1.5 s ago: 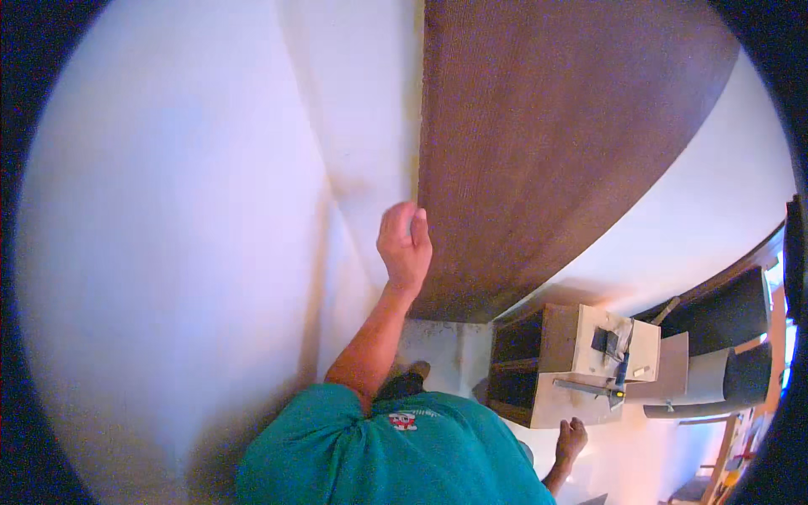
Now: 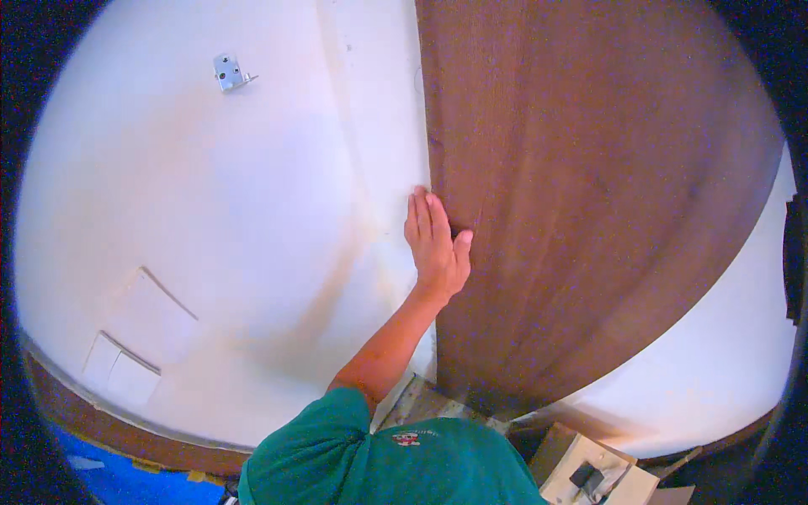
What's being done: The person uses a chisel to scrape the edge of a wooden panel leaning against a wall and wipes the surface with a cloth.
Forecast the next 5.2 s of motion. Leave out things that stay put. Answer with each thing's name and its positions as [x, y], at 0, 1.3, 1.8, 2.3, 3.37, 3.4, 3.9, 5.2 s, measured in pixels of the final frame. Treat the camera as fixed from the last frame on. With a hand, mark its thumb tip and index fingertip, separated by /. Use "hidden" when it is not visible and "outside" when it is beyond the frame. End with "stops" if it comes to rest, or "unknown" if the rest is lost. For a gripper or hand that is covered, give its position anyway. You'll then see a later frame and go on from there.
chisel with blue handle: [610, 492] [610, 492] outside [615, 480] [421, 282] [421, 281] [421, 265] [426, 242]
left hand: [468, 231]/[431, 194] [451, 208]/[408, 170] [456, 235]/[438, 201] [502, 375]/[499, 336] [415, 309]/[420, 326] [415, 308]/[419, 325] [412, 292]/[427, 306] [417, 269]/[423, 294]
right hand: [511, 457]/[512, 463] [554, 496]/[553, 499] [602, 501]/outside [615, 477]/[619, 470] [438, 240]/[443, 256] [437, 239]/[443, 255] [432, 219]/[444, 234] [438, 196]/[449, 210]

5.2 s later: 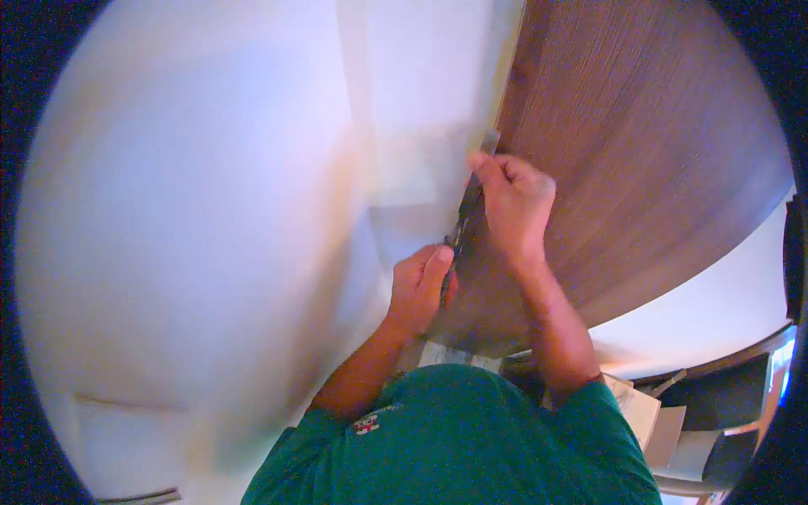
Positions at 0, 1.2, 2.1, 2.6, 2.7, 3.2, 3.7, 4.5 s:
chisel with blue handle: [465, 217] [463, 223] [459, 199] [465, 201] [464, 205] [462, 207] [462, 209] [460, 186]
left hand: [447, 246]/[453, 272] [446, 251]/[456, 267] [441, 233]/[454, 250] [449, 234]/[459, 253] [449, 237]/[459, 256] [447, 237]/[460, 254] [445, 241]/[458, 259] [442, 224]/[454, 244]
right hand: [473, 160]/[480, 173] [472, 157]/[483, 171] [471, 117]/[479, 138] [472, 133]/[480, 151] [476, 132]/[477, 151] [472, 139]/[481, 157] [474, 129]/[479, 150] [472, 112]/[478, 136]

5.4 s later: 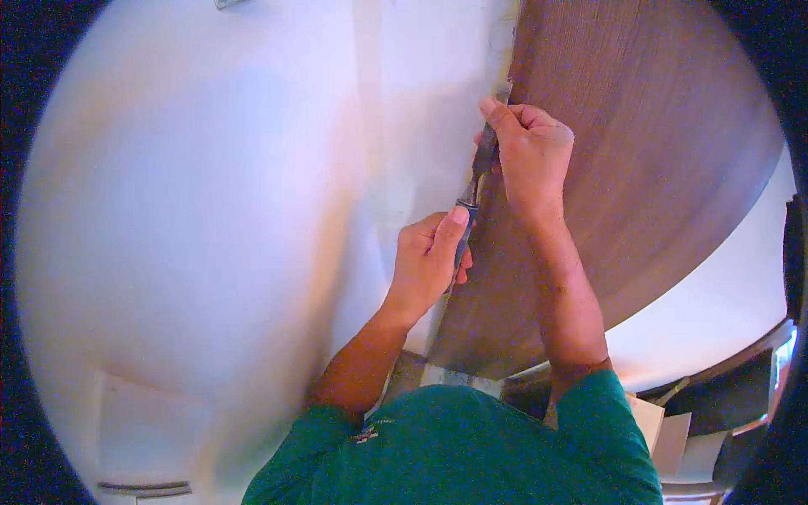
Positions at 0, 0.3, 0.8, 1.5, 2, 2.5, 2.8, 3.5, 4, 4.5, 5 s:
chisel with blue handle: [476, 178] [468, 132] [467, 175] [464, 131] [451, 79] [420, 123] [419, 135] [416, 131] [414, 136] [394, 131] [412, 138]
left hand: [462, 212]/[470, 243] [450, 171]/[462, 208] [452, 204]/[459, 241] [460, 209]/[441, 165] [452, 158]/[425, 117] [427, 198]/[403, 169] [430, 198]/[407, 173] [420, 187]/[403, 170] [416, 193]/[400, 174] [404, 187]/[378, 167] [414, 191]/[392, 169]
right hand: [487, 107]/[488, 129] [474, 60]/[478, 89] [477, 103]/[479, 125] [475, 59]/[475, 85] [486, 34]/[490, 46] [515, 35]/[494, 8] outside unknown

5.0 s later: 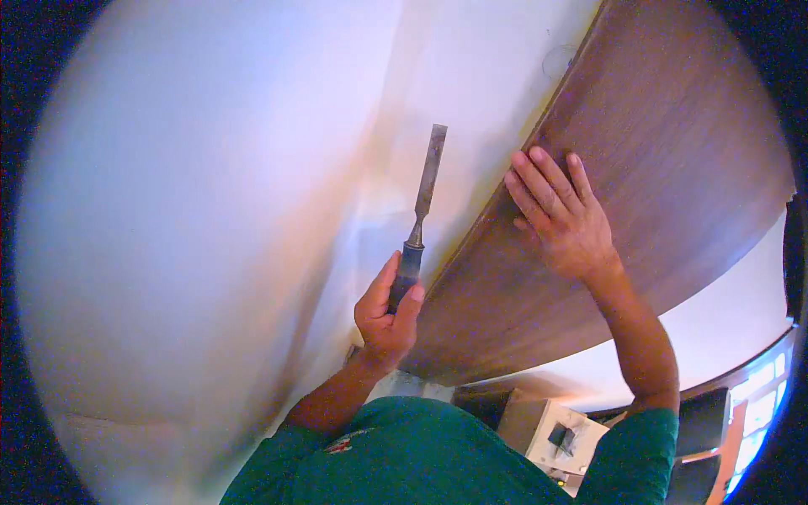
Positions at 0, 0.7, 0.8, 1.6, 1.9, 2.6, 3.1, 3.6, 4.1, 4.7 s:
chisel with blue handle: [420, 218] [456, 239] [473, 250] [513, 249] [510, 247] [519, 244] [512, 253] [524, 255] [519, 249] [544, 206]
left hand: [415, 287]/[391, 253] [450, 313]/[427, 273] [464, 319]/[446, 279] [489, 314]/[474, 281] [491, 310]/[475, 273] [492, 306]/[478, 274] [489, 307]/[476, 275] [499, 302]/[487, 271] [495, 305]/[481, 275] [515, 271]/[492, 230]
right hand: [522, 223]/[511, 175] [524, 268]/[507, 237] [543, 249]/[549, 204] [532, 203]/[529, 225] [529, 200]/[527, 225] [539, 198]/[540, 226] [532, 209]/[533, 234] [548, 205]/[543, 226] [543, 199]/[538, 219] [572, 159]/[561, 185]

